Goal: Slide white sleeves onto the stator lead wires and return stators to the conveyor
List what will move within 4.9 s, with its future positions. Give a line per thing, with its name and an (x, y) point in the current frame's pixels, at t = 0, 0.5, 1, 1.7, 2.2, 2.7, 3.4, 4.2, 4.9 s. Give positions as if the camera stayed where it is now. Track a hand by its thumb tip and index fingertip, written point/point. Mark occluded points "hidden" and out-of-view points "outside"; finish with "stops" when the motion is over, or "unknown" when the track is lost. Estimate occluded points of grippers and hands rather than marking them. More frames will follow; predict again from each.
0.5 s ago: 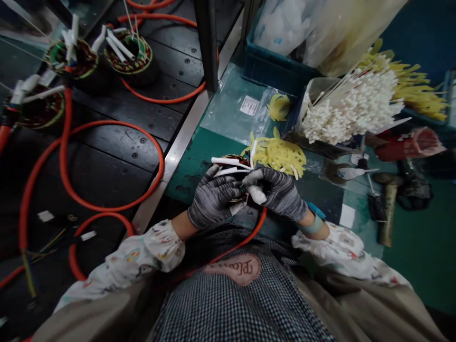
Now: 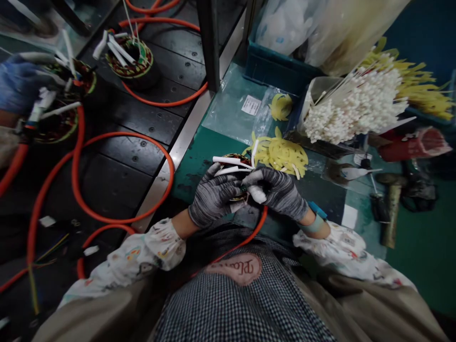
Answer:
white cable tie: hidden hidden hidden hidden (247, 177) (256, 178) (264, 172) stops
left hand: (242, 198)/(243, 194) (240, 199)/(243, 194) (241, 198)/(243, 194) (242, 200)/(245, 194) (241, 197)/(245, 188) (214, 197)/(229, 201) (232, 197)/(231, 198) (237, 207)/(235, 200) (233, 205)/(237, 197)
right hand: (244, 186)/(241, 186) (247, 185)/(243, 184) (247, 190)/(242, 190) (242, 204)/(238, 201) (251, 168)/(243, 164) (231, 174)/(222, 162) (325, 141)/(329, 143) unknown

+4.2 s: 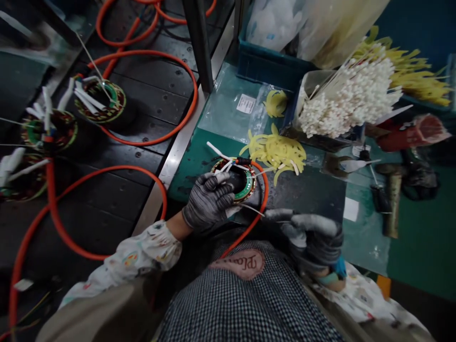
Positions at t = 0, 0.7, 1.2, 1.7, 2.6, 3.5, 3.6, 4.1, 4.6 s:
stator with orange cable: (234, 181) (234, 181) (232, 181) (232, 181) (234, 181) (232, 181) (235, 189) (241, 205) (256, 201)
white cable tie: (261, 172) (262, 171) (262, 170) (262, 168) (264, 170) (261, 174) (266, 195) (268, 230) (278, 209)
white cable tie: hidden (240, 182) hidden hidden (233, 205) (232, 209) (236, 226) (243, 244) (255, 240)
small white glue bottle: (352, 165) (352, 165) (352, 165) (352, 165) (352, 165) (265, 204) (255, 218) (254, 228) (278, 219)
left hand: (237, 205)/(235, 199) (233, 204)/(237, 196) (235, 204)/(238, 196) (235, 204)/(235, 198) (229, 208)/(224, 198) (236, 177)/(232, 156) (234, 186)/(231, 159) (235, 216)/(238, 189) (262, 204)/(269, 181)

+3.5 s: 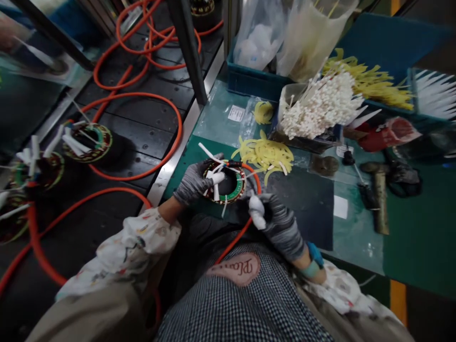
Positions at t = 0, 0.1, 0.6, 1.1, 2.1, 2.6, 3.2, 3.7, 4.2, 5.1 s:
stator with orange cable: (224, 181) (227, 189) (231, 202) (245, 198) (252, 186) (249, 189) (245, 187) (248, 187) (247, 187) (244, 192)
white cable tie: (251, 175) (256, 194) (257, 224) (265, 204) (273, 203) (277, 203) (273, 199) (278, 196) (277, 200) (274, 208)
white cable tie: (224, 208) (229, 224) (233, 239) (244, 234) (260, 220) (250, 226) (247, 225) (253, 222) (253, 224) (243, 232)
small white glue bottle: (255, 201) (246, 216) (244, 224) (266, 214) (286, 199) (348, 148) (337, 162) stops
dark rag: (404, 177) (404, 177) (404, 177) (404, 177) (404, 177) (404, 177) (408, 177) (365, 173) (270, 189) (305, 202)
left hand: (227, 177)/(225, 159) (226, 185)/(223, 162) (226, 213)/(228, 188) (250, 200)/(256, 179) (265, 172)/(256, 168) (256, 177)/(256, 169) (250, 176)/(252, 165) (257, 174)/(254, 165) (256, 175)/(255, 164) (246, 193)/(250, 163)
right hand: (255, 207)/(255, 199) (245, 219)/(244, 208) (241, 226)/(239, 221) (258, 217)/(251, 213) (276, 200)/(276, 197) (328, 154)/(333, 143) (393, 171)/(400, 169) (319, 187)/(318, 181) (265, 201)/(258, 196) (312, 206)/(315, 187)

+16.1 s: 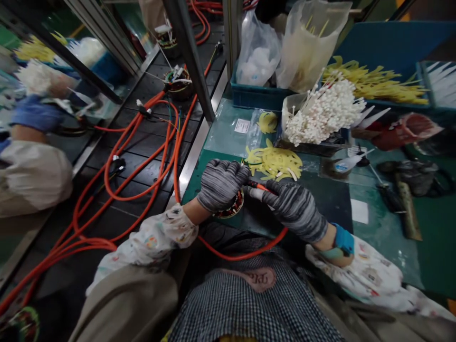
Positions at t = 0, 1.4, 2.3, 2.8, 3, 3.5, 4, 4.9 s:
stator with orange cable: (228, 195) (232, 199) (230, 195) (230, 195) (230, 195) (230, 195) (219, 196) (211, 203)
curved green circuit board: hidden (276, 222) (249, 204) (256, 185) (258, 178) (272, 188) (213, 201) hidden
curved yellow insulation strip: hidden hidden hidden hidden (245, 170) (273, 186) hidden hidden
left hand: (242, 177)/(244, 171) (251, 204)/(260, 207) (255, 162)/(262, 148) (247, 135)/(245, 133) (245, 158)/(248, 156) (242, 192)/(251, 190) (232, 185)/(222, 173) (206, 212)/(194, 192)
right hand: (250, 194)/(251, 195) (265, 222)/(269, 217) (245, 207)/(248, 200) unknown

